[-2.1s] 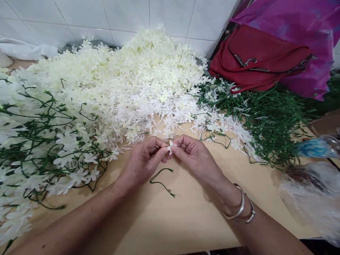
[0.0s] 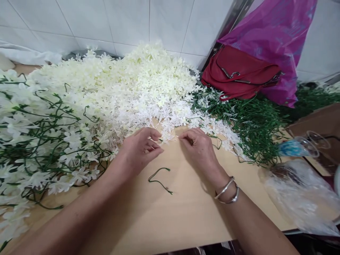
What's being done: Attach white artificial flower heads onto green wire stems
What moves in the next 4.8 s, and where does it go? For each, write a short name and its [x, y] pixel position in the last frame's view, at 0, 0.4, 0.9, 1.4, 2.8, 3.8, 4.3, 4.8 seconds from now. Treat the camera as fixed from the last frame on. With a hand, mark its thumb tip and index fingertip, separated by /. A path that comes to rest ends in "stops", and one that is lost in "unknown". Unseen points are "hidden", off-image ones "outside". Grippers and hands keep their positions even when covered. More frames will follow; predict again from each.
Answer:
white artificial flower head: [166, 137] [171, 138] [171, 138] [171, 138] [171, 138] [171, 138] [171, 138] [170, 144]
white artificial flower head: hidden hidden hidden hidden [184, 137] [188, 132] stops
left hand: [159, 146]/[159, 138] [163, 161]/[163, 160] [165, 149]/[167, 148] [164, 129]/[165, 134] [181, 142]/[183, 137] [164, 172]/[167, 170] [162, 168]/[164, 165] [154, 158]/[155, 160]
right hand: [184, 137]/[180, 143] [190, 134]/[184, 131] [185, 135]/[181, 135] [187, 135]/[182, 135] [183, 138]/[191, 137] [188, 129]/[190, 132] [186, 131]/[190, 136] [185, 131]/[190, 136]

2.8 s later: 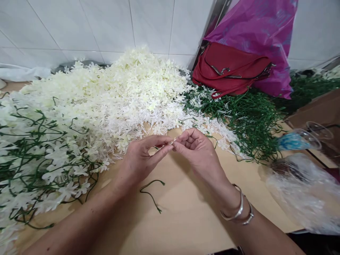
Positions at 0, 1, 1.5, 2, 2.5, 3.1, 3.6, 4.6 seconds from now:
green wire stem: [143, 148] [143, 148] [143, 148] [145, 147] [152, 158] [155, 164] [156, 166] [154, 163]
white artificial flower head: [173, 142] [178, 136] [177, 138] [177, 137] [164, 156] [158, 164] [159, 167] [156, 161]
left hand: [171, 147]/[173, 142] [157, 179]/[160, 177] [154, 176]/[156, 173] [145, 166]/[147, 168] [147, 161]/[149, 159] [153, 166]/[154, 168] [153, 166]/[155, 169] [151, 164]/[153, 169]
right hand: [172, 143]/[181, 140] [177, 133]/[180, 136] [174, 136]/[180, 140] [174, 135]/[180, 140] [162, 153]/[165, 155] [154, 163]/[160, 164] [154, 166]/[160, 167] [152, 162]/[155, 159]

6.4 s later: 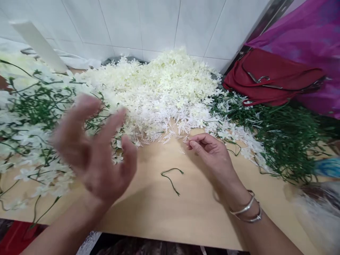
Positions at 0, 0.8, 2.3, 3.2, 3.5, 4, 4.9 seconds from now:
bent green wire stem: [165, 175] [169, 171] [172, 164] stops
white artificial flower head: hidden hidden [191, 135] [195, 136] [196, 138] stops
left hand: [137, 144]/[146, 123] [170, 164]/[174, 163] [189, 134]/[190, 136] [198, 133]/[195, 136] [198, 136]/[196, 139] [195, 138]/[196, 136] [189, 126]/[186, 123]
right hand: [190, 141]/[189, 142] [201, 138]/[201, 141] [204, 134]/[204, 136] [198, 138]/[202, 137] [198, 140]/[204, 136] [197, 139]/[204, 133] [198, 136]/[199, 138]

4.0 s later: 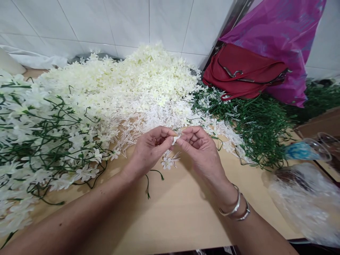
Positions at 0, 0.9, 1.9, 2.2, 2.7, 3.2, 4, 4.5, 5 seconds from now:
bent green wire stem: [149, 173] [149, 173] [158, 167] [149, 182] [147, 184] [144, 181] [145, 186] [145, 178] [165, 194]
white artificial flower head: [176, 139] [178, 139] [167, 157] [165, 163] [161, 164] [158, 163] [159, 160] [156, 154] [171, 191]
left hand: [175, 138]/[176, 137] [166, 128]/[164, 125] [159, 167]/[163, 167] [156, 165]/[159, 167] [156, 165]/[157, 169] [153, 163]/[156, 169] [153, 163]/[156, 169] [149, 157]/[151, 166] [164, 190]/[166, 192]
right hand: [176, 140]/[183, 133] [178, 137]/[179, 138] [166, 154]/[169, 156] [162, 158]/[166, 162] [157, 160]/[161, 162] [154, 160]/[158, 162] [155, 160]/[159, 162] [161, 152]/[161, 149] [163, 159]/[162, 157]

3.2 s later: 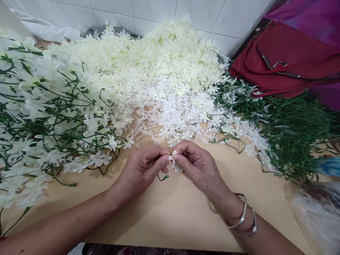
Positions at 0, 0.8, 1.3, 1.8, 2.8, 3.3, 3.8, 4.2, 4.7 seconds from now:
bent green wire stem: [160, 176] [159, 181] [160, 174] [178, 192] [158, 171] stops
white artificial flower head: [173, 158] [175, 155] [173, 149] [185, 189] [182, 183] stops
left hand: [170, 158]/[172, 165] [170, 158]/[172, 165] [166, 152]/[168, 161] [179, 188]/[180, 190] [174, 137]/[180, 133] [187, 126]/[186, 130] [198, 121]/[196, 118] [199, 117]/[191, 123] [201, 116]/[195, 117]
right hand: [172, 155]/[175, 158] [173, 155]/[177, 158] [181, 148]/[181, 145] [179, 155]/[177, 152] [212, 128]/[209, 130] [214, 128]/[210, 128] [209, 130]/[208, 129] [206, 131]/[205, 132] [205, 132]/[204, 132]

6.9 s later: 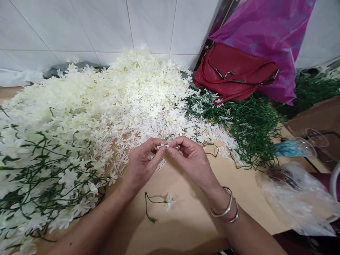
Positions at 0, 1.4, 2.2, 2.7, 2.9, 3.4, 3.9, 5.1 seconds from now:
bent green wire stem: [147, 196] [147, 196] [147, 196] [147, 196] [147, 196] [158, 202] [153, 176] [154, 189]
white artificial flower head: [169, 203] [169, 203] [169, 203] [169, 203] [169, 203] [169, 203] [161, 161] [174, 193]
white artificial flower head: [164, 146] [169, 146] [173, 144] [173, 145] [174, 143] [179, 144] [168, 155] [161, 170]
left hand: [164, 148]/[166, 146] [167, 148]/[167, 145] [170, 149]/[171, 145] [171, 148]/[173, 146] [170, 148]/[172, 141] [155, 221]/[155, 230] [157, 166]/[155, 163] [158, 171]/[159, 175]
right hand: [168, 147]/[168, 147] [171, 146]/[175, 148] [175, 145]/[177, 148] [174, 144]/[174, 143] [177, 141]/[179, 142] [177, 138]/[181, 138] [165, 156]/[166, 153] [158, 173]/[163, 170]

